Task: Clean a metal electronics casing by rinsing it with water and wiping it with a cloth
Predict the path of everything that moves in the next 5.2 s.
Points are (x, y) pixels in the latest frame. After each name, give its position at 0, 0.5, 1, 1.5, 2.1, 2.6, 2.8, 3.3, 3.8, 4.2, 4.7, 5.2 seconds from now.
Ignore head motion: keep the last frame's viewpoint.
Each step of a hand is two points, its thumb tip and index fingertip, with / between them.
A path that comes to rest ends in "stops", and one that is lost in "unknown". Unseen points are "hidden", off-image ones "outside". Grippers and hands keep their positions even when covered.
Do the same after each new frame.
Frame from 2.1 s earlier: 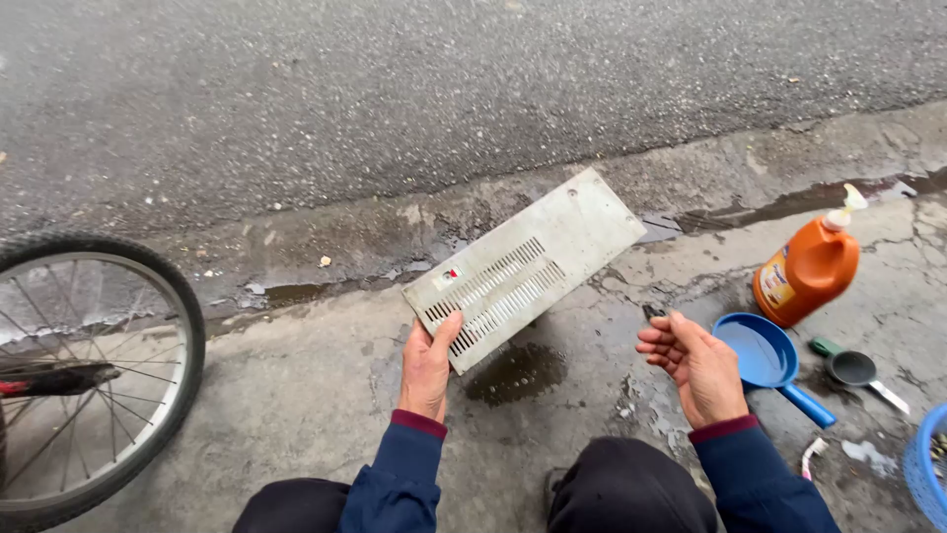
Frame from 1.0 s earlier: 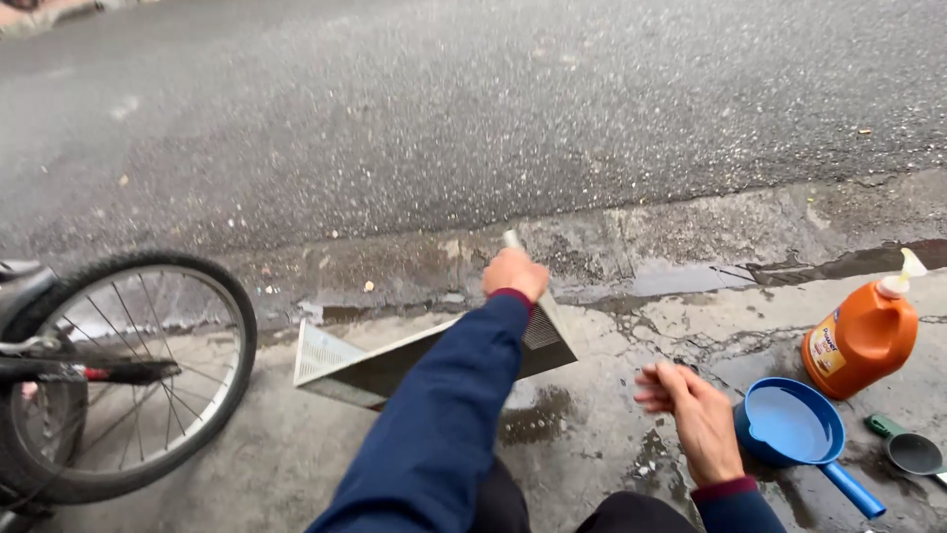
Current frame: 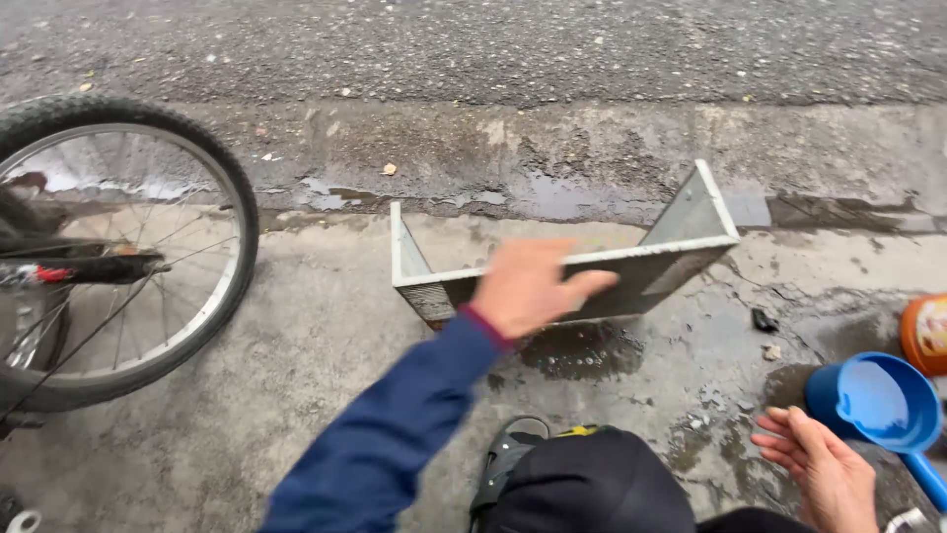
grey metal vented casing: (577, 289) (564, 334) (585, 377) (585, 388) (586, 364) (601, 309) (594, 275) (616, 236) (587, 228) (590, 223) (583, 226) (574, 230)
blue plastic water dipper: (879, 403) (879, 403) (879, 403) (879, 403) (879, 403) (879, 403) (879, 403) (879, 403) (863, 408) (846, 352) (694, 211) (660, 190)
left hand: (612, 275)/(599, 244) (508, 378)/(510, 349) (517, 439)/(523, 420) (518, 448)/(523, 428) (521, 415)/(541, 396) (576, 310)/(573, 296) (584, 252)/(578, 249) (607, 192)/(594, 197) (530, 173)/(522, 176) (531, 191)/(525, 190) (553, 189)/(545, 192) (546, 210)/(530, 198)
right hand: (790, 412)/(769, 414) (742, 392)/(719, 399) (752, 441)/(739, 449) (747, 450)/(738, 453) (746, 425)/(729, 438) (761, 348)/(810, 307) (779, 345)/(806, 315) (917, 482)/outside (843, 469)/(829, 467) (836, 423)/(819, 429) (708, 297)/(702, 303) (664, 262)/(665, 268)

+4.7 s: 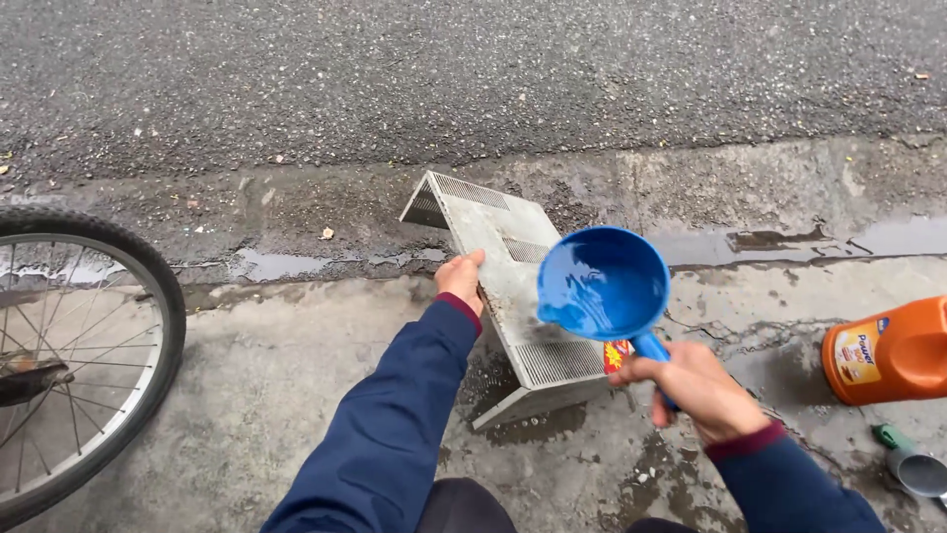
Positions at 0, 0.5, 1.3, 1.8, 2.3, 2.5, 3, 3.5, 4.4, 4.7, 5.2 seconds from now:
grey metal vented casing: (515, 289) (503, 298) (501, 301) (512, 296) (488, 237) (469, 204) (422, 220) (440, 207) (451, 196) (451, 203) (424, 206)
blue plastic water dipper: (604, 284) (574, 262) (517, 207) (596, 229) (562, 209) (587, 216) (595, 202) (609, 176) (642, 204) (640, 182) (648, 204)
left hand: (483, 253)/(476, 256) (473, 280)/(459, 267) (478, 279)/(449, 274) (484, 284)/(476, 289) (491, 246)/(477, 249) (465, 216)/(448, 214) (400, 217)/(387, 215) (430, 194)/(419, 201) (434, 178)/(430, 189) (404, 180)/(404, 189) (384, 183)/(378, 184)
right hand: (620, 378)/(617, 381) (579, 339)/(584, 342) (510, 265)/(517, 271) (585, 279)/(589, 285) (570, 273)/(574, 287) (596, 278)/(604, 292) (592, 258)/(600, 269) (617, 244)/(624, 258) (651, 275)/(653, 290) (638, 250)/(652, 267) (652, 270)/(657, 287)

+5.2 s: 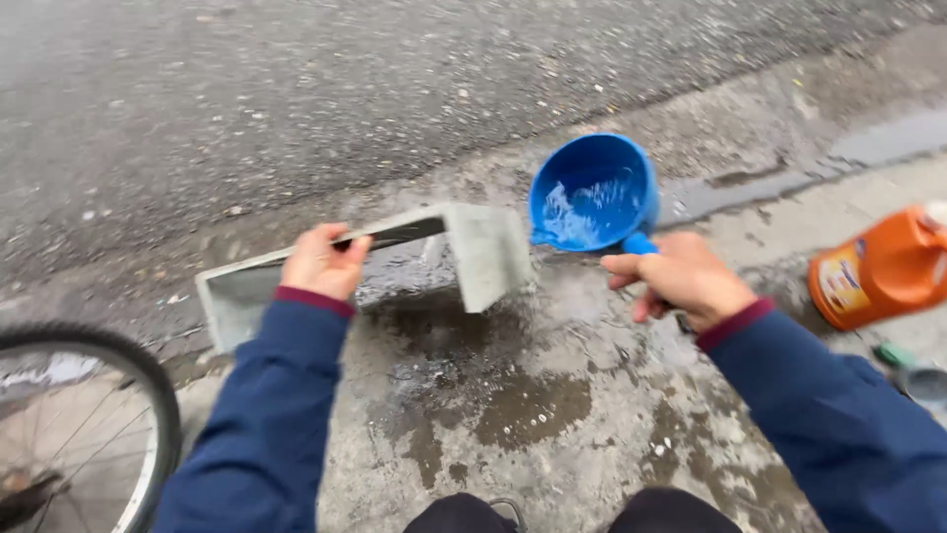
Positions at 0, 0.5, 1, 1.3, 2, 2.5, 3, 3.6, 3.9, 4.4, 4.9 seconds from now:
grey metal vented casing: (377, 237) (404, 253) (422, 265) (455, 288) (446, 321) (423, 312) (394, 334) (402, 343) (378, 333) (401, 351) (398, 357)
blue plastic water dipper: (593, 192) (518, 199) (501, 217) (455, 171) (475, 210) (518, 141) (551, 206) (513, 206) (544, 194) (499, 165) (496, 157)
left hand: (331, 225)/(325, 226) (399, 230)/(390, 229) (426, 241)/(410, 237) (440, 257)/(436, 250) (434, 265)/(439, 265) (391, 289)/(397, 277) (348, 326)/(354, 305) (426, 271)/(423, 253) (472, 258)/(468, 246) (445, 280)/(441, 266) (451, 292)/(446, 277)
right hand: (607, 263)/(617, 278) (553, 274)/(571, 286) (539, 290)/(556, 299) (485, 242)/(502, 258) (504, 280)/(520, 293) (527, 214)/(539, 232) (567, 270)/(582, 283) (536, 281)/(548, 295) (550, 264)/(561, 280) (526, 239)/(542, 254) (519, 230)/(536, 247)

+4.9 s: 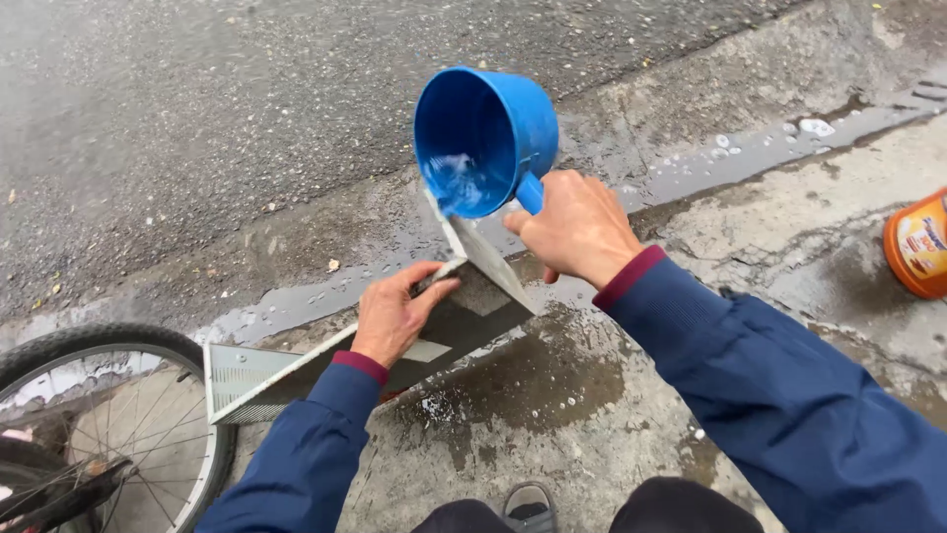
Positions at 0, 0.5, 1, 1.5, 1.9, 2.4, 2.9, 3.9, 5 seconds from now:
grey metal vented casing: (402, 355) (402, 363) (403, 363) (396, 367) (392, 363) (395, 369) (389, 369) (440, 340) (431, 351)
blue plastic water dipper: (482, 142) (536, 185) (490, 156) (501, 204) (551, 247) (521, 217) (553, 227) (906, 404) (874, 408)
left hand: (454, 287)/(449, 271) (444, 308)/(443, 291) (445, 318)/(443, 301) (440, 303)/(434, 288) (433, 305)/(427, 289) (444, 313)/(438, 297) (433, 312)/(426, 295) (491, 319)/(480, 300) (487, 308)/(480, 290)
right hand: (514, 220)/(534, 238) (556, 253)/(572, 270) (524, 234)/(544, 223) (551, 276)/(565, 281) (577, 307)/(591, 313) (554, 287)/(569, 288) (574, 294)/(587, 305) (865, 448)/(899, 464) (828, 385)/(820, 397)

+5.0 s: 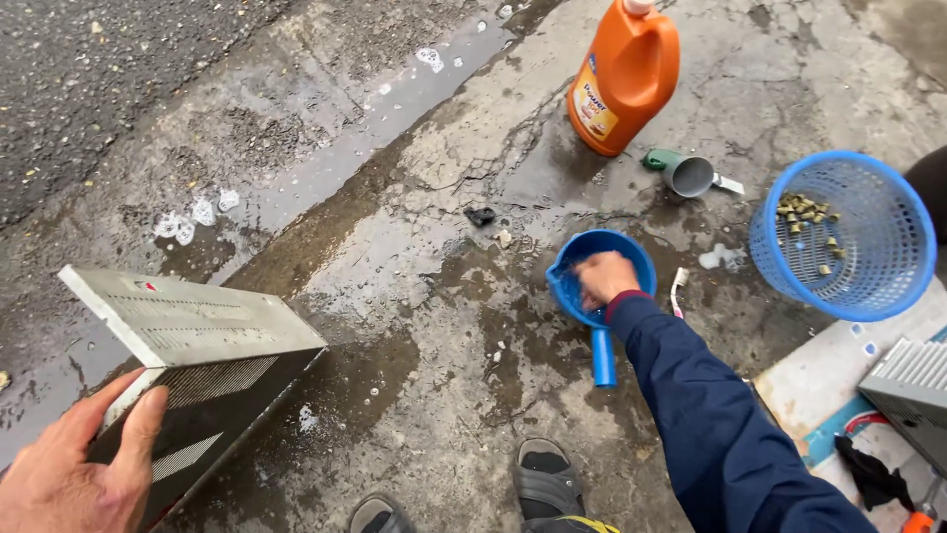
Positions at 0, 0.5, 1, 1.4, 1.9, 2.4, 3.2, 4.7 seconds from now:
grey metal vented casing: (185, 437) (201, 431) (191, 417) (202, 315) stops
black cloth: (876, 477) (876, 477) (876, 477) (876, 477) (876, 477) (876, 477) (885, 476) outside
left hand: (149, 393)/(132, 371) (166, 390)/(145, 379) (155, 395)/(137, 366) (90, 412)/(97, 377) (367, 352)/(393, 261) (466, 342)/(460, 266) (527, 414)/(548, 343) outside
right hand: (577, 270)/(575, 283) (594, 271)/(579, 263) (596, 294)/(589, 277) (495, 366)/(449, 299) (468, 395)/(435, 334) outside/(728, 521) (904, 490)/(896, 483) outside

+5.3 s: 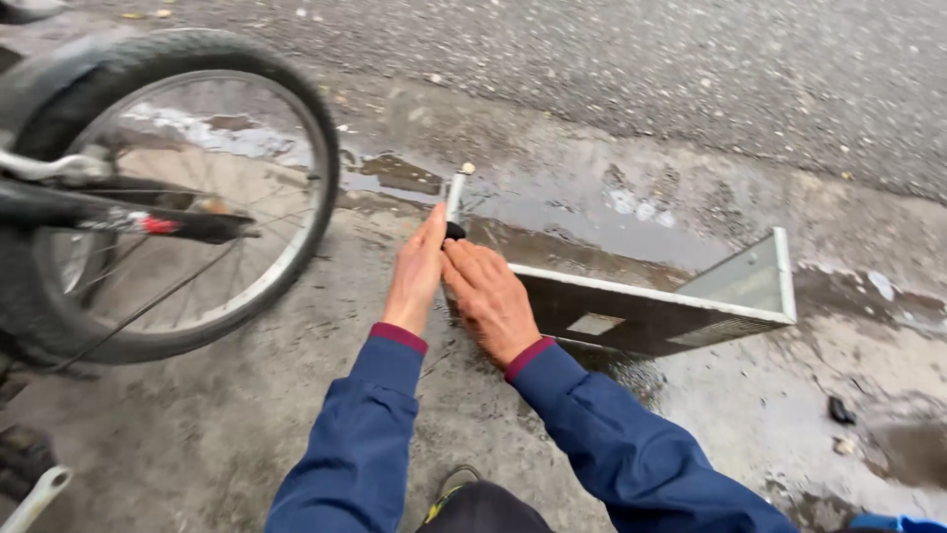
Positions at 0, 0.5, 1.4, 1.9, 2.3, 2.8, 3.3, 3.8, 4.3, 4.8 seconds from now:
grey metal vented casing: (607, 311) (575, 299) (503, 293) (577, 294) (640, 304) (588, 295) (492, 280) (541, 255) (531, 242) (490, 236)
black cloth: (454, 232) (684, 269) (743, 207) (748, 201) (433, 218) (536, 145) (831, 354) (856, 320) (549, 191) (728, 282)
left hand: (439, 217)/(447, 207) (457, 223)/(436, 199) (740, 297)/(719, 279) (524, 235)/(446, 197) (478, 228)/(425, 197) (500, 228)/(407, 204) (747, 315)/(722, 285) (711, 264)/(721, 243) (475, 210)/(500, 192) (429, 176)/(442, 176)
right hand: (460, 284)/(438, 259) (706, 312)/(683, 285) (751, 209)/(750, 192) (745, 212)/(745, 185) (435, 231)/(424, 223) (538, 142)/(532, 140) (856, 348)/(855, 334) (870, 325)/(876, 295) (540, 270)/(540, 212) (731, 321)/(723, 282)

